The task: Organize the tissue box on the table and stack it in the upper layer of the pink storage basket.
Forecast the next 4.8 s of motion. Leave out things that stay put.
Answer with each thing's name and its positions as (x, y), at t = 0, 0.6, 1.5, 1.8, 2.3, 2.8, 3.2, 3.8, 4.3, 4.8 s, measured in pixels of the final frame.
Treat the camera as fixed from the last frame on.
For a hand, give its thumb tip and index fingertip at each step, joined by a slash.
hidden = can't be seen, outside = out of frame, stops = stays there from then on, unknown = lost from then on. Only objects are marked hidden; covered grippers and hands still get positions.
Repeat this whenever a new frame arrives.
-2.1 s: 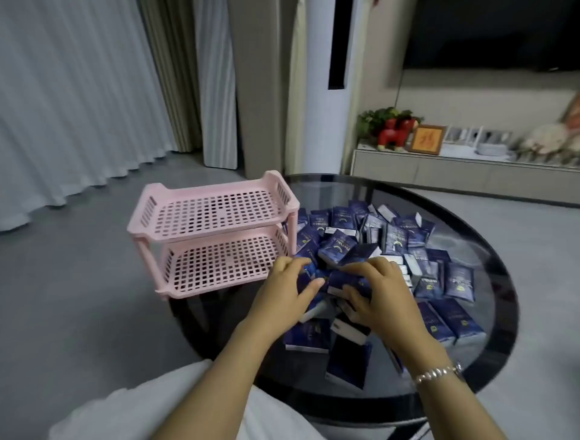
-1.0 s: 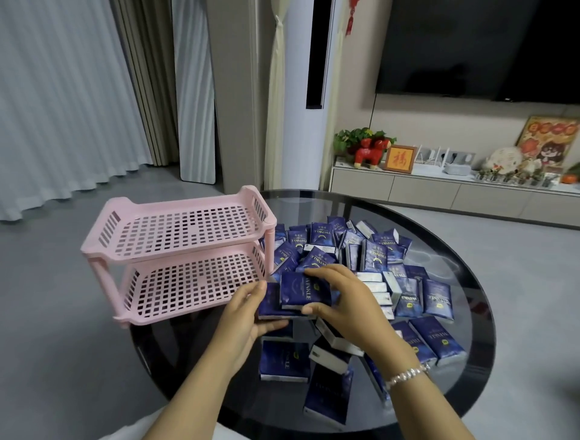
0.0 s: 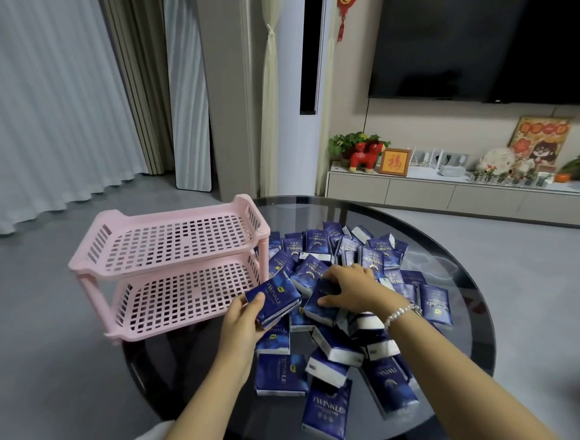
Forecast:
blue tissue pack: (277, 311) (260, 317) (207, 303) (209, 311) (214, 286) (222, 180) (230, 188) (228, 189) (226, 185) (223, 189)
blue tissue pack: (273, 297) (261, 300) (208, 311) (211, 322) (216, 295) (224, 187) (231, 193) (229, 195) stops
blue tissue pack: (323, 302) (304, 290) (214, 333) (218, 347) (221, 327) (227, 214) (235, 214) (232, 215) stops
left hand: (262, 296)/(267, 296) (251, 302)/(247, 304) (213, 353)/(202, 311) (214, 366)/(201, 304) (224, 333)/(217, 281) (224, 216)/(219, 178) (233, 213)/(217, 175) (233, 210)/(215, 174) (221, 197)/(217, 176) (267, 305)/(270, 296)
right hand: (316, 299)/(323, 277) (305, 277)/(313, 283) (218, 333)/(222, 284) (224, 350)/(219, 303) (229, 321)/(223, 281) (233, 209)/(231, 174) (239, 208)/(236, 179) (236, 207)/(229, 176) (240, 204)/(240, 178) (275, 298)/(271, 286)

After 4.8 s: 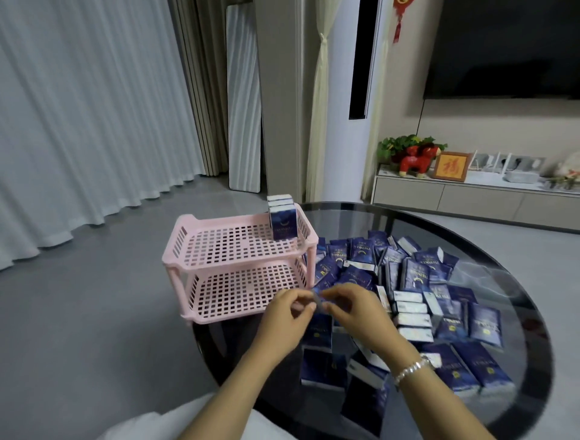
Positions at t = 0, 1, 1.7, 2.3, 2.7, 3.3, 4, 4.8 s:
blue tissue pack: (318, 331) (285, 331) (259, 334) (268, 322) (265, 328) (266, 323) (272, 344) (261, 335)
blue tissue pack: (324, 368) (316, 371) (294, 358) (301, 326) (294, 328) (286, 323) (272, 322) (258, 314)
blue tissue pack: (366, 372) (366, 372) (366, 372) (366, 372) (366, 372) (366, 372) (318, 351) (298, 326)
left hand: (313, 304)/(316, 297) (291, 337)/(273, 331) (254, 330)/(250, 316) (256, 319)/(255, 309) (255, 306)/(260, 306) (261, 309)/(270, 302) (272, 322)/(272, 303) (257, 310)/(244, 289)
right hand: (321, 299)/(317, 289) (316, 372)/(328, 349) (292, 358)/(302, 334) (299, 311)/(302, 296) (286, 311)/(284, 302) (281, 305)/(281, 297) (315, 341)/(306, 322) (304, 320)/(307, 300)

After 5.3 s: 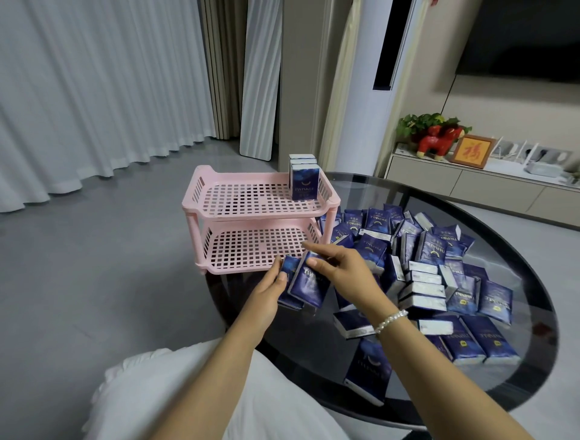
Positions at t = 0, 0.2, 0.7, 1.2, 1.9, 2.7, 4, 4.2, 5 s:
blue tissue pack: (289, 301) (292, 305) (291, 307) (287, 304) (281, 300) (283, 295) (288, 264) (290, 261) (309, 147)
blue tissue pack: (289, 276) (285, 273) (293, 302) (289, 300) (282, 296) (281, 273) (291, 273) (293, 268) (311, 155)
blue tissue pack: (309, 279) (303, 283) (299, 280) (293, 276) (285, 271) (291, 270) (294, 284) (295, 278) (316, 159)
blue tissue pack: (354, 322) (354, 322) (354, 322) (348, 319) (317, 320) (312, 281) (297, 305) (299, 302) (324, 183)
left hand: (290, 268)/(284, 250) (302, 268)/(297, 250) (295, 273)/(286, 254) (290, 271)/(283, 253) (284, 264)/(270, 249) (294, 270)/(283, 248) (297, 312)/(272, 258) (299, 304)/(283, 252) (318, 189)/(315, 156)
right hand: (306, 259)/(302, 241) (296, 260)/(293, 245) (345, 317)/(335, 302) (325, 324)/(319, 298) (311, 329)/(300, 295) (309, 266)/(304, 243) (308, 311)/(299, 259) (308, 299)/(297, 258) (324, 179)/(321, 157)

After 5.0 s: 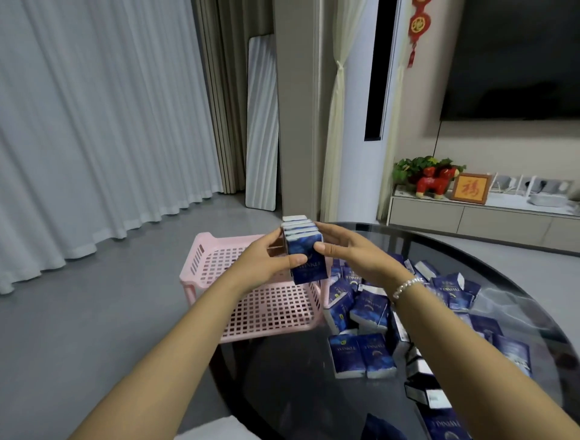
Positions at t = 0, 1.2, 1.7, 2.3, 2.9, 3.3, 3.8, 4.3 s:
blue tissue pack: (295, 219) (297, 233) stops
blue tissue pack: (297, 225) (298, 238) stops
blue tissue pack: (300, 231) (300, 243) stops
blue tissue pack: (383, 429) (383, 429) (383, 429) (383, 429) (383, 429) (383, 429) outside (370, 406)
blue tissue pack: (437, 399) hidden hidden hidden hidden hidden (441, 415) (439, 414)
left hand: (307, 258)/(301, 226) (302, 260)/(296, 228) (289, 228)/(295, 222) (300, 224)/(297, 212) (324, 272)/(330, 259) (372, 380)/(377, 365) outside/(382, 419) (383, 402)/(371, 380)
right hand: (311, 248)/(308, 224) (305, 254)/(298, 220) (300, 246)/(302, 224) (300, 251)/(305, 223) (335, 281)/(332, 264) (380, 383)/(371, 363) (424, 421)/(412, 397) (425, 419)/(421, 388)

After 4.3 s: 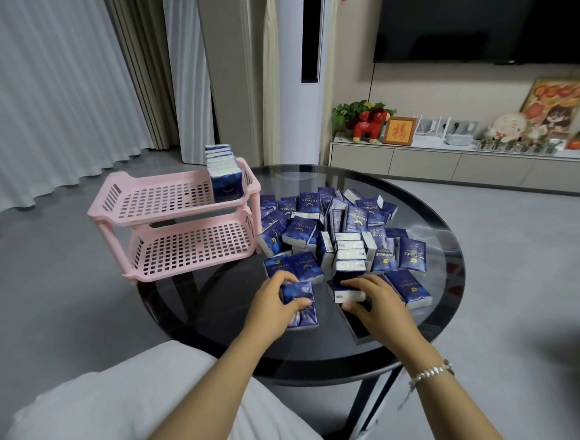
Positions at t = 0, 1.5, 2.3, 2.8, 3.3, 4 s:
blue tissue pack: (299, 304) (296, 298) (273, 290) stops
blue tissue pack: (350, 294) (302, 285) (291, 286) (293, 286) (288, 285) (283, 283)
blue tissue pack: (358, 322) (355, 316) (331, 295) (325, 271) (310, 277) (299, 278)
left hand: (309, 298)/(299, 283) (297, 282)/(292, 275) (288, 281)/(289, 271) (288, 280)/(290, 270) (294, 279)/(282, 269) (292, 273)/(284, 269)
right hand: (342, 303)/(340, 282) (349, 313)/(359, 288) (331, 286)/(333, 274) (335, 267)/(337, 240) (309, 278)/(319, 286) (338, 267)/(349, 259)

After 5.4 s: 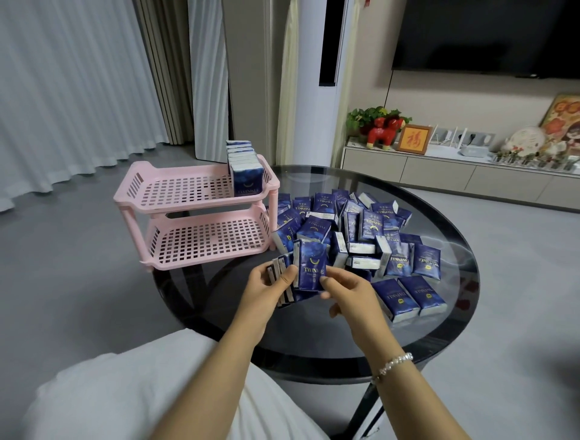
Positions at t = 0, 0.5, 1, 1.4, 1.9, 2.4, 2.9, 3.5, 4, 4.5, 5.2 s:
blue tissue pack: (274, 279) (285, 266) (282, 265) (282, 264) (271, 226) (217, 141) (208, 144) (215, 148) (209, 137) (213, 141) (213, 141)
blue tissue pack: (281, 276) (291, 274) (287, 276) (287, 275) (274, 233) (220, 146) (209, 149) (217, 153) (210, 142) (214, 146) (214, 146)
blue tissue pack: (289, 280) (295, 284) (292, 287) (293, 286) (278, 242) (223, 153) (211, 156) (219, 159) (212, 148) stops
blue tissue pack: (310, 266) (304, 302) (301, 309) (298, 309) (282, 268) (224, 177) (210, 173) (220, 178) (215, 167) stops
left hand: (299, 268)/(283, 262) (300, 322)/(283, 260) (296, 322)/(262, 260) (294, 322)/(265, 265) (283, 281)/(266, 223) (225, 177)/(211, 137) (208, 176)/(196, 142) (218, 176)/(201, 138) (210, 146)/(212, 128) (280, 235)/(283, 231) (301, 275)/(279, 264)
right hand: (321, 279)/(315, 266) (309, 309)/(299, 262) (307, 322)/(293, 261) (313, 321)/(292, 262) (291, 274)/(281, 226) (230, 177)/(226, 132) (210, 165)/(214, 136) (214, 161)/(210, 138) (230, 144)/(225, 133) (297, 230)/(292, 223) (311, 276)/(321, 260)

